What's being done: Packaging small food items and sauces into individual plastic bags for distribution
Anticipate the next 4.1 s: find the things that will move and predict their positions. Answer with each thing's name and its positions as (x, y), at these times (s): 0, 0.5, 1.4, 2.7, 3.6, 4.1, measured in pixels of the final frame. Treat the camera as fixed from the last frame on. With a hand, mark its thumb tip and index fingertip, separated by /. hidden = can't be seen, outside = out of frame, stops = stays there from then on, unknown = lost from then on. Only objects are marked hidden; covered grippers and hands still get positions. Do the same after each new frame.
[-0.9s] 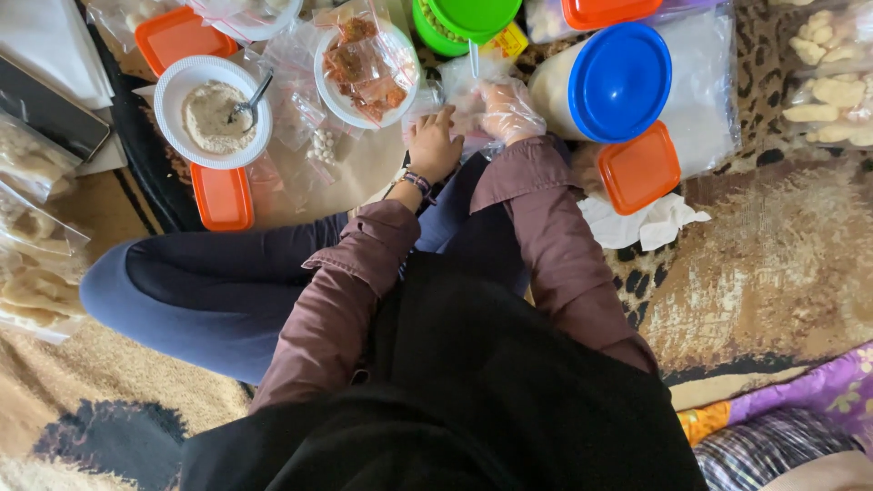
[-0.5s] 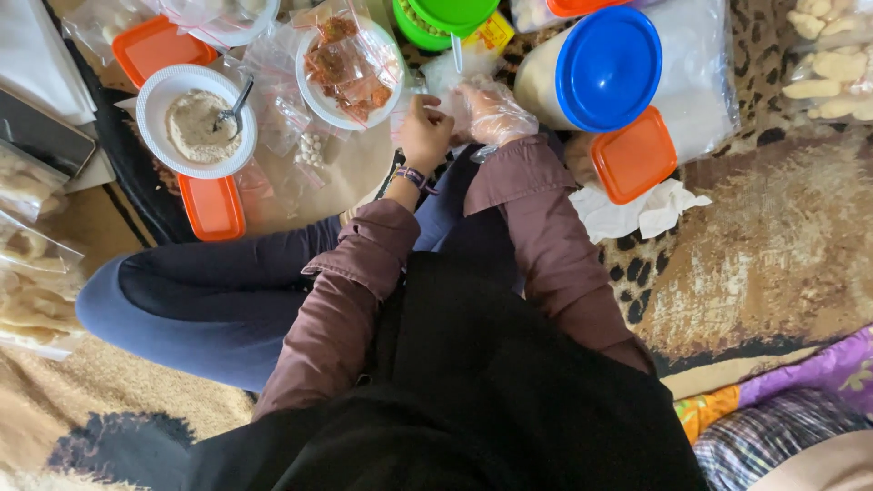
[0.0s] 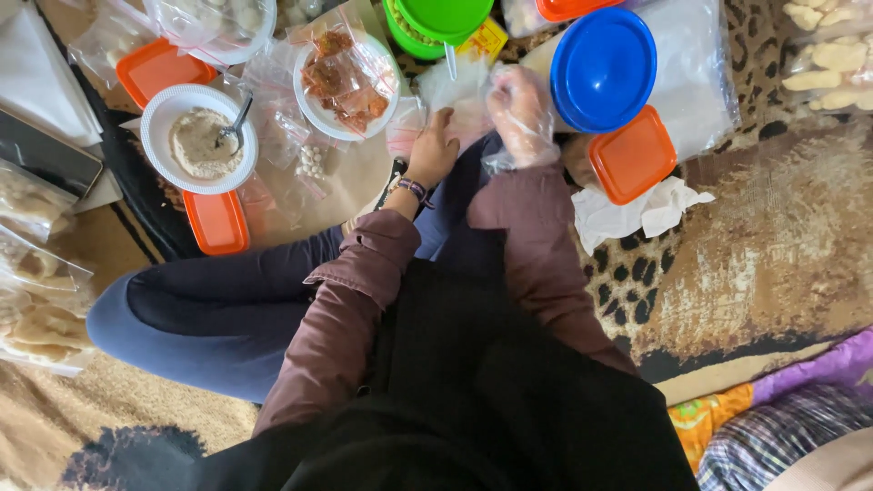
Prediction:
small clear zip bag: hidden (374, 169) (244, 232) (263, 242) (243, 226) (216, 236)
left hand: (451, 140)/(452, 109) (315, 186)/(351, 165) (281, 253)/(263, 245) (296, 248)/(285, 240) (284, 246)/(270, 217) (297, 249)/(294, 227)
right hand: (498, 93)/(495, 86) (389, 189)/(396, 162) (272, 261)/(275, 250) (290, 275)/(293, 245) (291, 239)/(277, 224) (292, 250)/(262, 245)

